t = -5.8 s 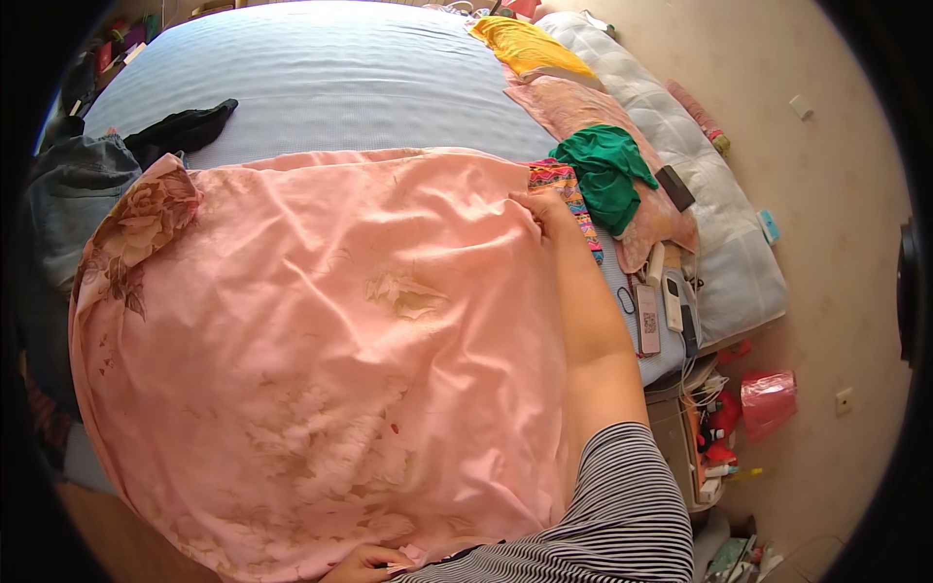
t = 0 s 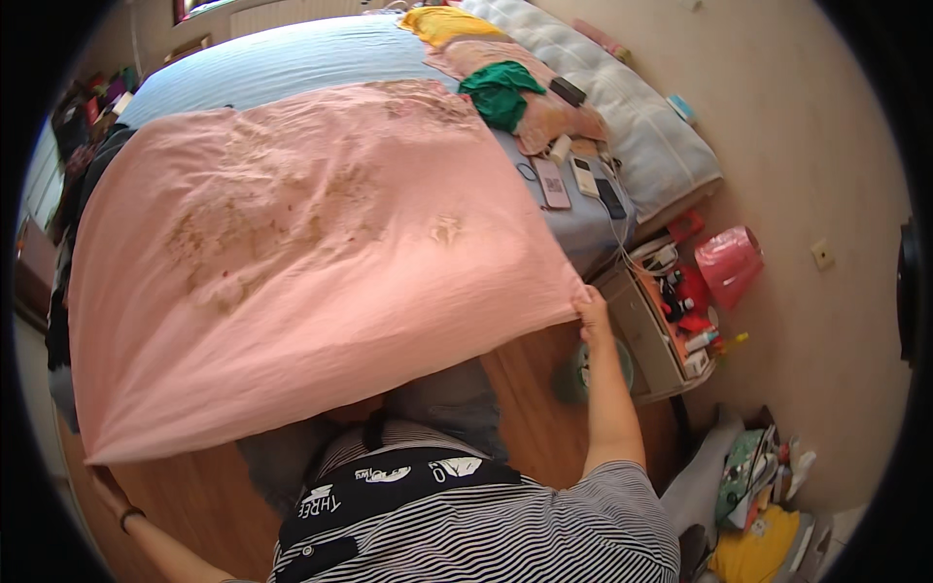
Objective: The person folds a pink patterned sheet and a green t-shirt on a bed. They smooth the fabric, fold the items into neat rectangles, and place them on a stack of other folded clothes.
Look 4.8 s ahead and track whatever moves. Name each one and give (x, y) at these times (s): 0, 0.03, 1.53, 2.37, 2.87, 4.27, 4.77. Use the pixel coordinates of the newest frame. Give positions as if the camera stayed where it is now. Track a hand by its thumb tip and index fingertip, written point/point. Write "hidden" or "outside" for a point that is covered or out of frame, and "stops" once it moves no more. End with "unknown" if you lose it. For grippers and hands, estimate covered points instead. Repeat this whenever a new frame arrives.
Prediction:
pink patterned sheet: (313, 262) (300, 264) (323, 252) (333, 250) (324, 254) (278, 14) (239, 220)
right hand: (571, 299)/(576, 286) (568, 300)/(572, 290) (522, 297)/(517, 297) (606, 269)/(602, 271) (604, 270)/(607, 272) (723, 43)/(709, 33) (706, 195)/(698, 190)

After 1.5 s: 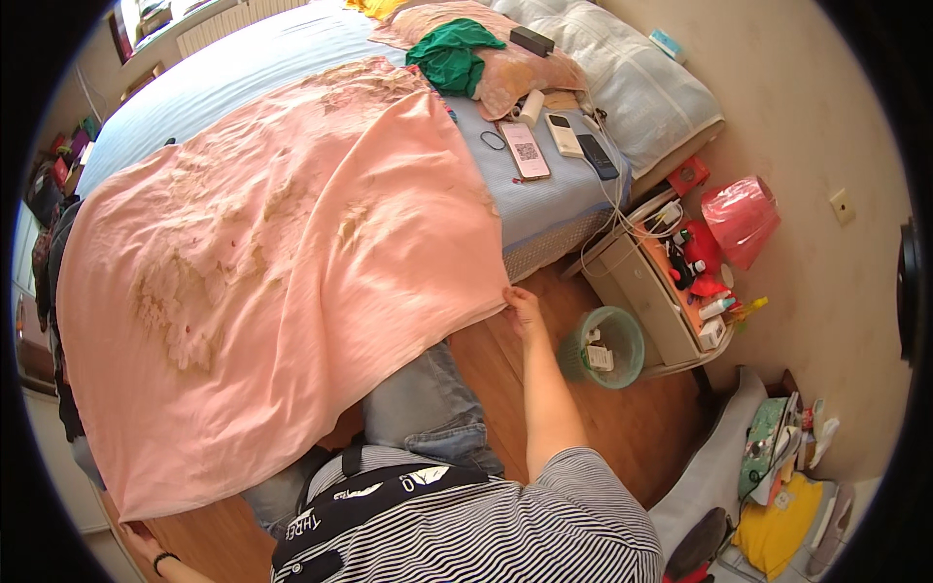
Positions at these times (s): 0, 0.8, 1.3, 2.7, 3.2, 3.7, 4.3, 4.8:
pink patterned sheet: (277, 277) (283, 276) (259, 297) (184, 40) (123, 338) (215, 355) (146, 386) (145, 396)
right hand: (504, 287)/(499, 287) (593, 253)/(589, 256) (591, 255)/(595, 258) outside (709, 155)/(699, 150) (640, 231)/(636, 229) (155, 489)/(153, 479) (178, 512)/(161, 503)

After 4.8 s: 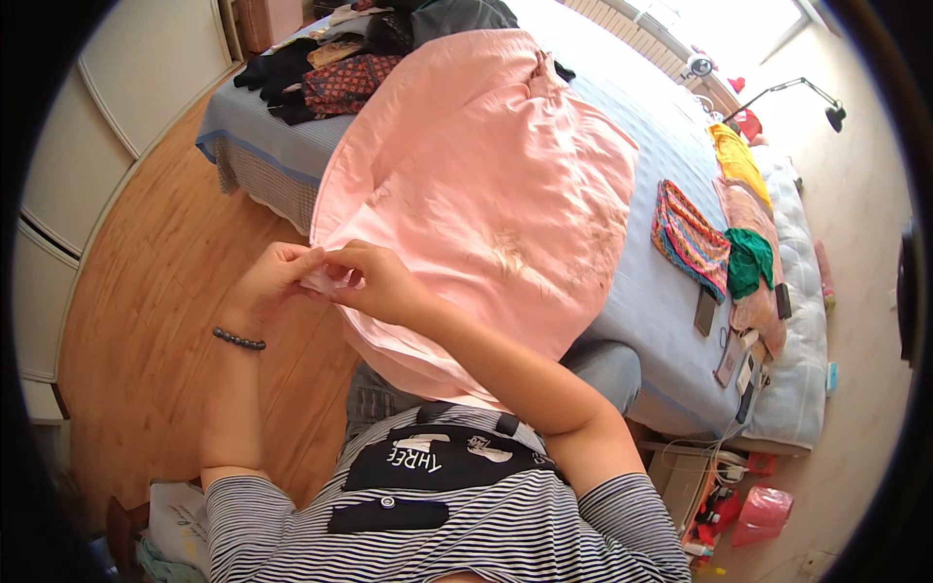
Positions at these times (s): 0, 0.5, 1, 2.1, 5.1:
pink patterned sheet: (474, 211) (480, 234) (493, 234) (500, 229) (838, 185)
left hand: (319, 247)/(330, 266) (291, 192)/(294, 203) (258, 173)/(264, 177) (254, 95)/(262, 97) unknown
right hand: (339, 296)/(328, 268) (444, 394)/(462, 345) (497, 380)/(506, 374) (481, 379)/(495, 360) (894, 374)/(890, 355)

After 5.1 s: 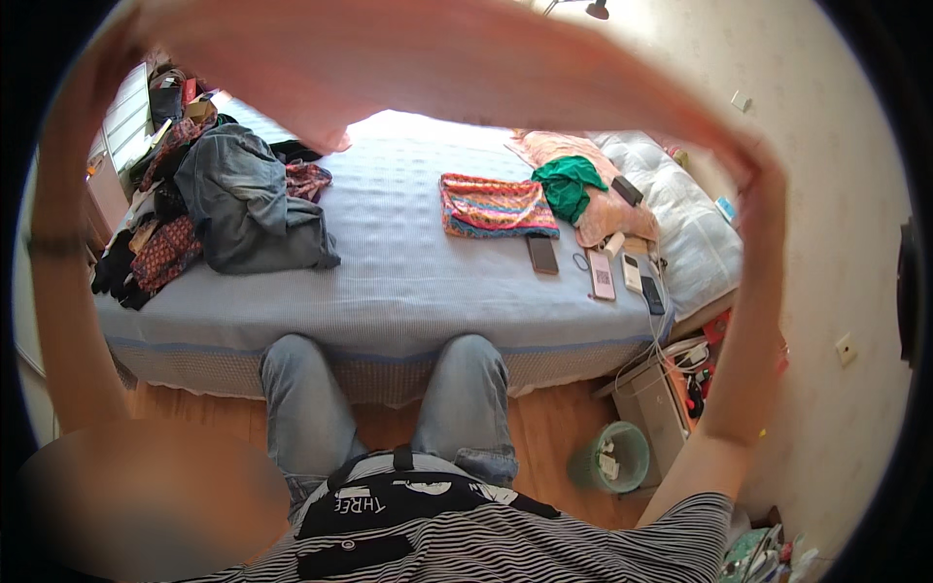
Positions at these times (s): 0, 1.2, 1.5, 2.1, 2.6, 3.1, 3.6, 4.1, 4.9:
pink patterned sheet: (415, 58) (393, 317) (403, 323) (404, 328) (405, 328) (394, 327) (391, 334) (386, 341) (387, 307)
right hand: (749, 137)/(730, 129) (542, 434)/(535, 432) (529, 448)/(529, 431) (527, 468)/(528, 463) (529, 471)/(532, 467) (530, 434)/(524, 426) (563, 453)/(556, 440) (466, 347)/(466, 336) (402, 195)/(396, 181)

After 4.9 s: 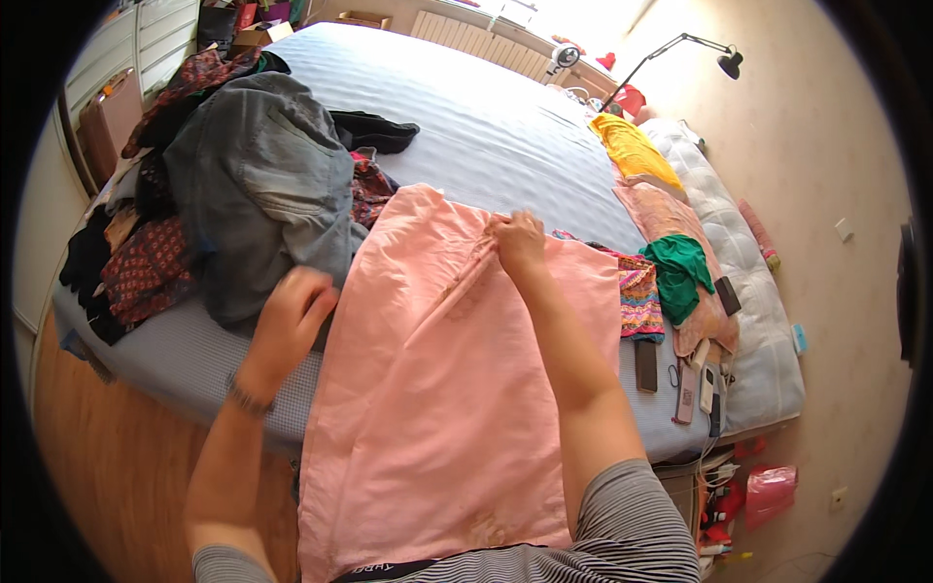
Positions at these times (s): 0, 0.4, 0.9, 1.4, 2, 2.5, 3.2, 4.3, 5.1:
pink patterned sheet: (452, 386) (463, 383) (460, 389) (455, 384) (462, 390) (462, 391) (486, 423) (498, 447) (523, 486)
left hand: (335, 295)/(327, 289) (418, 215)/(413, 209) (492, 291)/(475, 246) (480, 241)/(471, 241) (515, 227)/(519, 223) (519, 251)/(519, 235) (364, 450)/(378, 434) (378, 520)/(363, 490) outside
right hand: (505, 240)/(499, 216) (528, 279)/(534, 264) (532, 277)/(530, 274) (531, 275)/(527, 271) (519, 224)/(518, 213) (515, 239)/(515, 206) (678, 169)/(675, 163) (819, 220)/(816, 205) (871, 244)/(867, 236)

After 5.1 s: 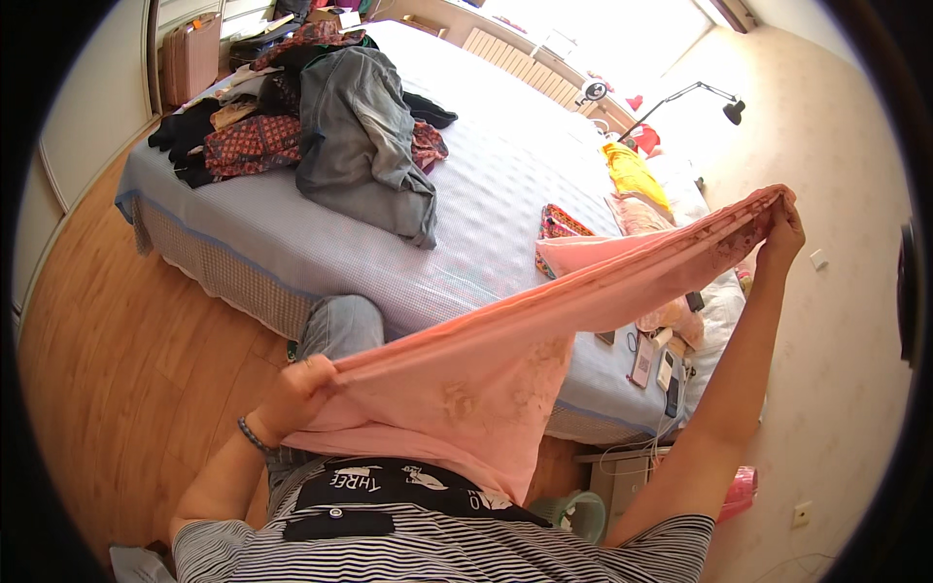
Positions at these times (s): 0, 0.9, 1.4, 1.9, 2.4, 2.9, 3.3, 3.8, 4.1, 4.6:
pink patterned sheet: (488, 364) (470, 360) (570, 226) (480, 222) (434, 318) (416, 322) (422, 321) (441, 340) (434, 332) (426, 329)
left hand: (335, 382)/(336, 379) (263, 349)/(263, 358) unknown
right hand: (778, 197)/(776, 192) (834, 227)/(832, 220) (893, 297)/(889, 292) (838, 335)/(830, 328) (650, 258)/(652, 263) (579, 415)/(586, 414) (568, 425)/(557, 415) (601, 447)/(598, 453) (569, 459)/(571, 464) (584, 360)/(589, 359)

